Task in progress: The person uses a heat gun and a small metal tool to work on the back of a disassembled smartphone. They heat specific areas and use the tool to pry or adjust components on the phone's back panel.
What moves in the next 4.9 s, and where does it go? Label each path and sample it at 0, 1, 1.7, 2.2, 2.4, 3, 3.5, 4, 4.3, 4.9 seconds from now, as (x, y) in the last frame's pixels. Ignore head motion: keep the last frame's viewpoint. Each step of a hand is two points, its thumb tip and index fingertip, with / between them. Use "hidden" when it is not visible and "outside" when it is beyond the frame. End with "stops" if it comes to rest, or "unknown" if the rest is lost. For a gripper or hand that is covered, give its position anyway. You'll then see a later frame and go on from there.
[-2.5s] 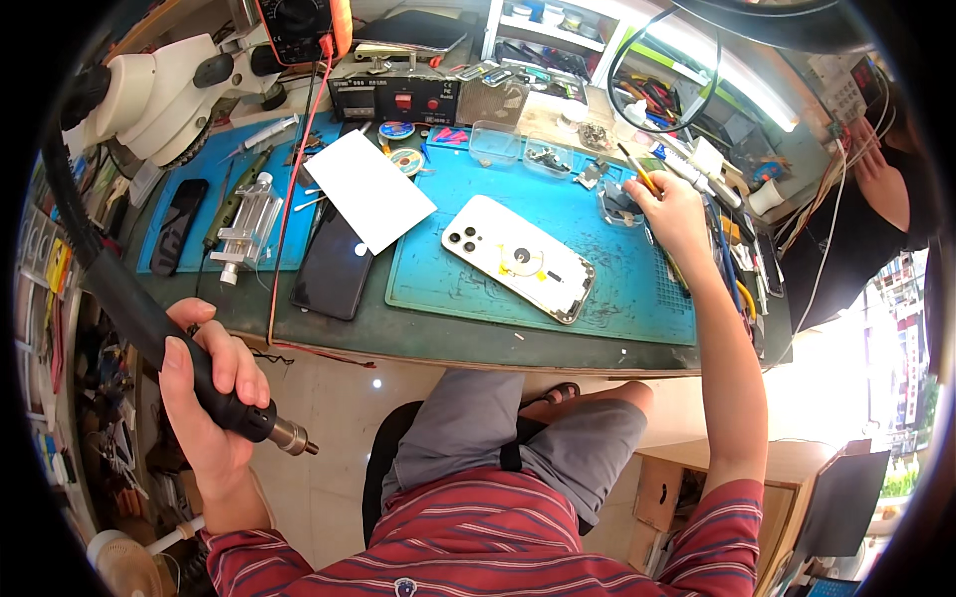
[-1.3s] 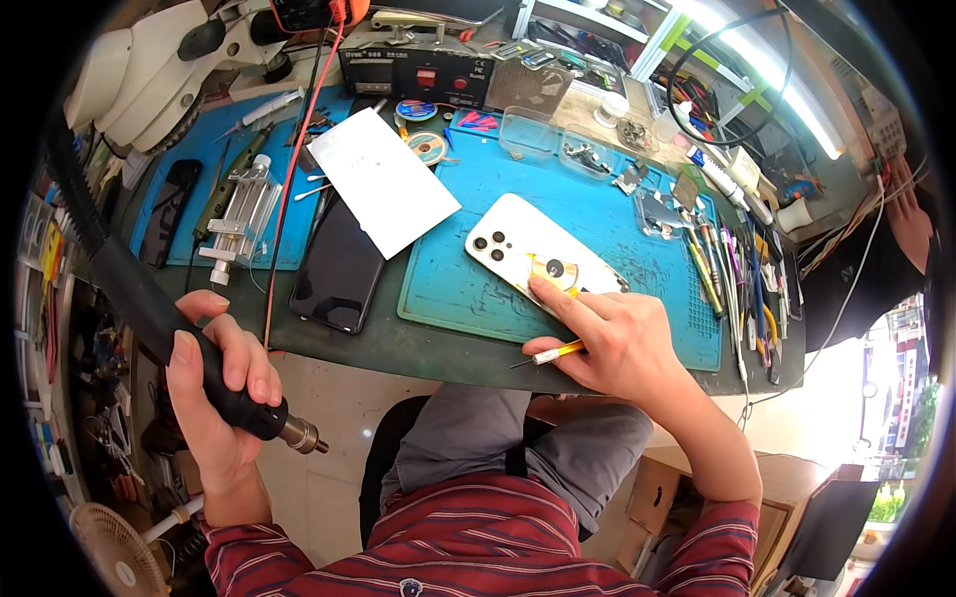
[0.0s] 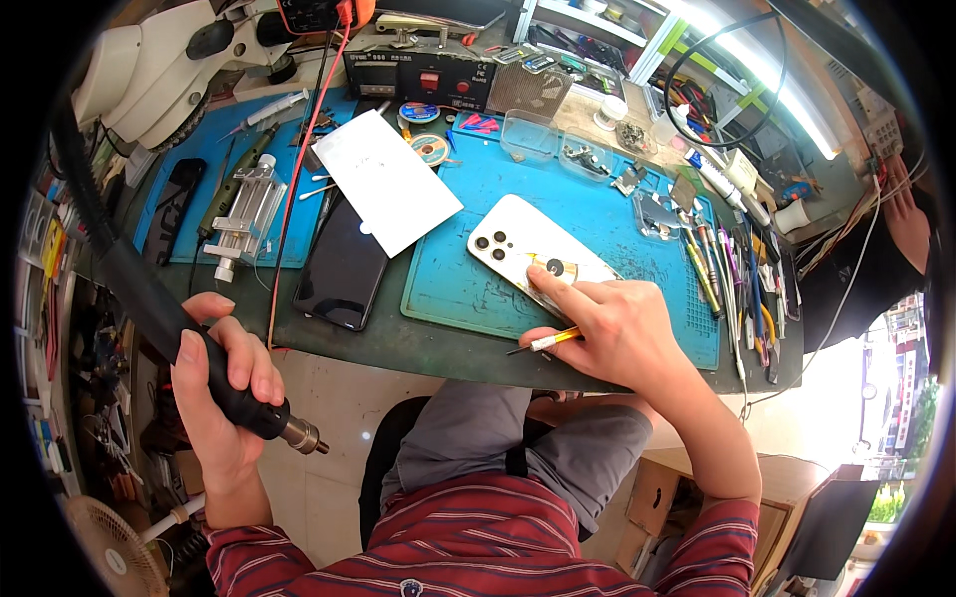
black heat gun: (205, 366) (199, 368) (171, 344) (397, 41) (475, 53) (558, 109) (563, 106) (570, 102) stops
white smartphone with exposed back: (545, 258) (546, 263) (575, 271) stops
yellow-handled craft knife: (562, 337) (606, 313) (661, 253) (633, 288) (632, 288) (622, 285) stops
left hand: (178, 324)/(220, 297) (176, 324)/(217, 296) (142, 282)/(195, 235) outside outside (599, 85)/(588, 83) (603, 82)/(593, 84) (617, 82)/(596, 86) stops
right hand: (529, 339)/(541, 270) (566, 330)/(596, 248) (663, 276)/(661, 248) (647, 302)/(638, 278) (641, 305)/(633, 280) (632, 310)/(623, 278) (633, 312)/(622, 276) (636, 308)/(625, 271) stops

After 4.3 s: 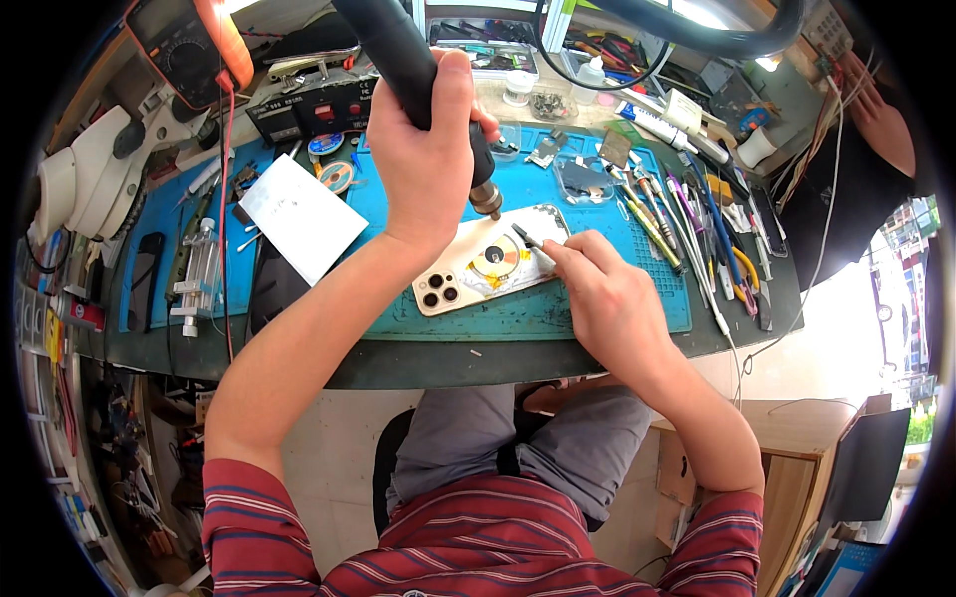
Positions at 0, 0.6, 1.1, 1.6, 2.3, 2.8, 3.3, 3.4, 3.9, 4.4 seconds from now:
black heat gun: (427, 91) (430, 92) (442, 93) (435, 92) (437, 88) (417, 88) (275, 84) (269, 89) (253, 97) (206, 119)
yellow-handled craft knife: (553, 260) (553, 258) (552, 257) (551, 254) (550, 255) (550, 253) (550, 252) (550, 253) (578, 212) (548, 209)
left hand: (462, 55)/(456, 68) (465, 55)/(459, 69) (472, 58)/(467, 70) (468, 60)/(465, 64) (472, 61)/(462, 67) (454, 58)/(451, 62) (299, 18)/(306, 18) (291, 21)/(298, 28) (256, 36)/(272, 33) (186, 69)/(215, 62)
right hand: (576, 283)/(553, 247) (575, 278)/(552, 248) (576, 280)/(552, 245) (574, 279)/(556, 242) (570, 283)/(552, 243) (571, 277)/(550, 243) (567, 260)/(552, 240) (570, 267)/(553, 240) (579, 224)/(571, 207) (528, 226)/(518, 209)

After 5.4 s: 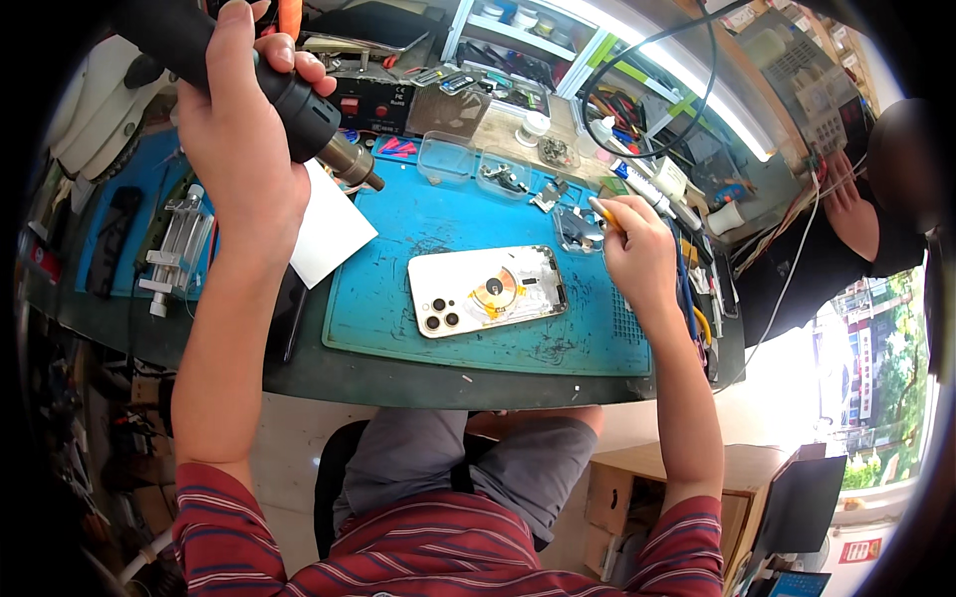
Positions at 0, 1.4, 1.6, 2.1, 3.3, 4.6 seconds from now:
black heat gun: (246, 82) (238, 85) (240, 83) (254, 91) (405, 128) (410, 128)
yellow-handled craft knife: (609, 218) (617, 226) (622, 221) (572, 275) (533, 287) (531, 285)
left hand: (240, 20)/(264, 18) (231, 24)/(260, 22) (233, 24)/(264, 21) (247, 25)/(281, 25) (440, 95)/(446, 92) (449, 101)/(452, 93)
right hand: (595, 224)/(593, 211) (612, 225)/(608, 210) (610, 220)/(608, 208) (584, 286)/(567, 256) (561, 311)/(538, 273) (556, 307)/(536, 268)

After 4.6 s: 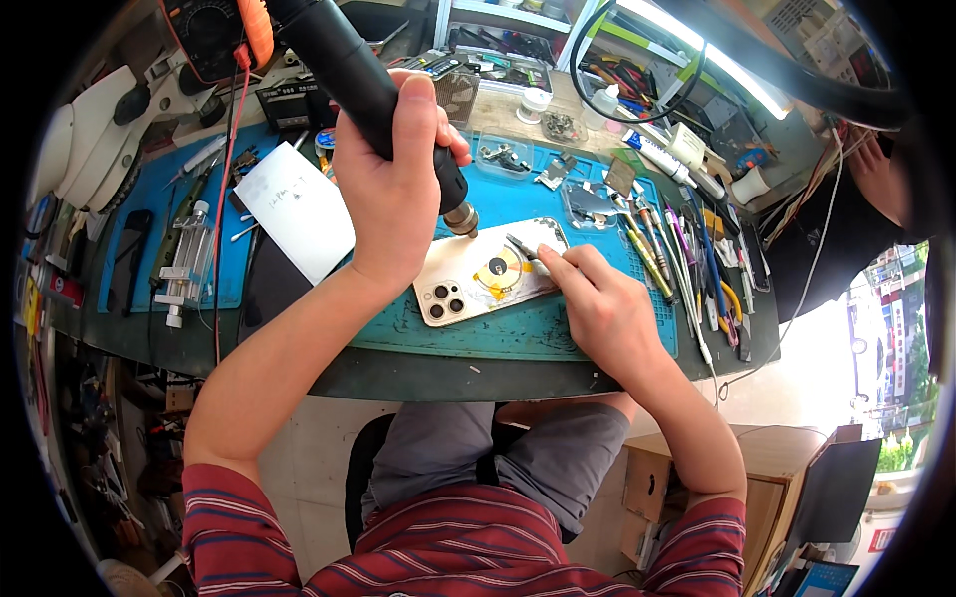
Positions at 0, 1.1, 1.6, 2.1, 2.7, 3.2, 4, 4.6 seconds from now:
black heat gun: (388, 118) (310, 106) (300, 114) (395, 111) (407, 120) (284, 101) (359, 107) (397, 120)
yellow-handled craft knife: (544, 267) (559, 218) (557, 255) (552, 258) (558, 233) (631, 210) (548, 257) (545, 253)
left hand: (421, 85)/(429, 78) (311, 49)/(340, 54) (283, 56)/(318, 48) (422, 72)/(426, 63) (445, 86)/(441, 76) outside (377, 48)/(402, 42) (432, 83)/(437, 76)
right hand: (572, 289)/(547, 250) (558, 235)/(546, 211) (577, 264)/(553, 240) (566, 268)/(535, 229) (561, 238)/(534, 203) (624, 205)/(615, 186) (563, 261)/(538, 239) (564, 260)/(535, 238)

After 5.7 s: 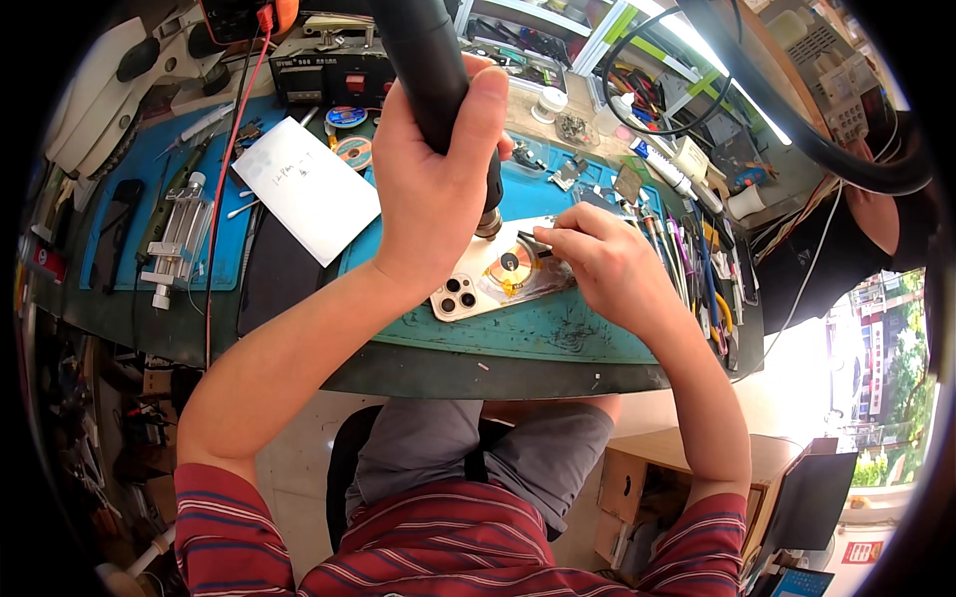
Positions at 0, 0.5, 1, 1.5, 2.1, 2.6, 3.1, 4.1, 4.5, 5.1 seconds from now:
black heat gun: (445, 115) (446, 115) (438, 111) (380, 73) (379, 79) (412, 106) (377, 102) (362, 87) (348, 94) (464, 127)
white smartphone with exposed back: (503, 266) (503, 266) (503, 266) (503, 266) (508, 286) (510, 289) stops
yellow-handled craft knife: (556, 255) (555, 256) (562, 241) (548, 238) (580, 314) (586, 286) (665, 300) (662, 308) stops
slim silver scalpel tool: hidden hidden hidden hidden hidden hidden hidden (713, 313) (767, 315) (693, 331)
left hand: (492, 81)/(485, 69) (492, 78)/(487, 67) (483, 68)/(482, 60) (383, 1)/(409, 14) outside/(391, 10) (396, 4)/(431, 26) (383, 25)/(423, 28) (375, 17)/(405, 29) (333, 15)/(373, 19) (491, 62)/(492, 72)
right hand: (573, 258)/(545, 236) (576, 258)/(547, 235) (573, 254)/(554, 235) (535, 239)/(521, 214) (552, 321)/(568, 266) (569, 271)/(559, 256) (675, 284)/(682, 268) (704, 318)/(707, 324) (779, 319)/(779, 314) (681, 322)/(666, 296)

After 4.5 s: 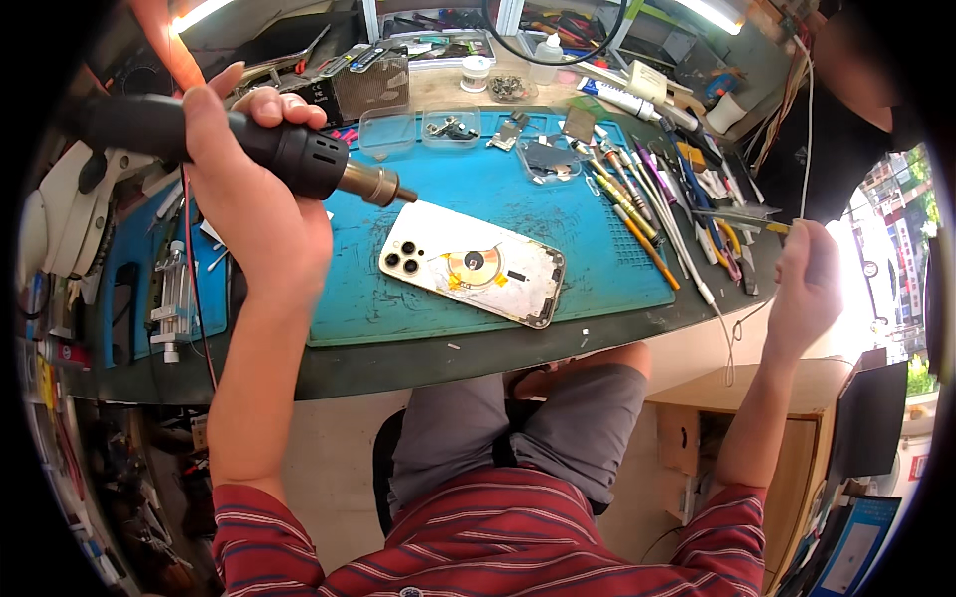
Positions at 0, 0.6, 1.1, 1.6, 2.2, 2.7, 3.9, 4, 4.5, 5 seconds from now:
black heat gun: (246, 142) (347, 129) (314, 127) (312, 122) (337, 124) (349, 127) (349, 130) (351, 131) (348, 123) (322, 116)
slim silver scalpel tool: (769, 225) (688, 261) (794, 271) (562, 311) (556, 307) (556, 305) (555, 302) (557, 299) (557, 292) (562, 279)
left hand: (203, 91)/(248, 72) (335, 66)/(363, 70) (293, 66)/(334, 66) (290, 61)/(326, 67) (321, 60)/(350, 70) (343, 66)/(366, 74) (342, 65)/(372, 72) (347, 62)/(369, 73) (339, 65)/(369, 69) (311, 56)/(338, 63)
right hand: (783, 226)/(783, 221) (672, 254)/(648, 231) (791, 259)/(769, 230) (539, 298)/(535, 277) (531, 296)/(526, 272) (528, 300)/(523, 270) (529, 294)/(527, 267) (528, 293)/(527, 265) (525, 286)/(522, 260) (528, 274)/(517, 250)

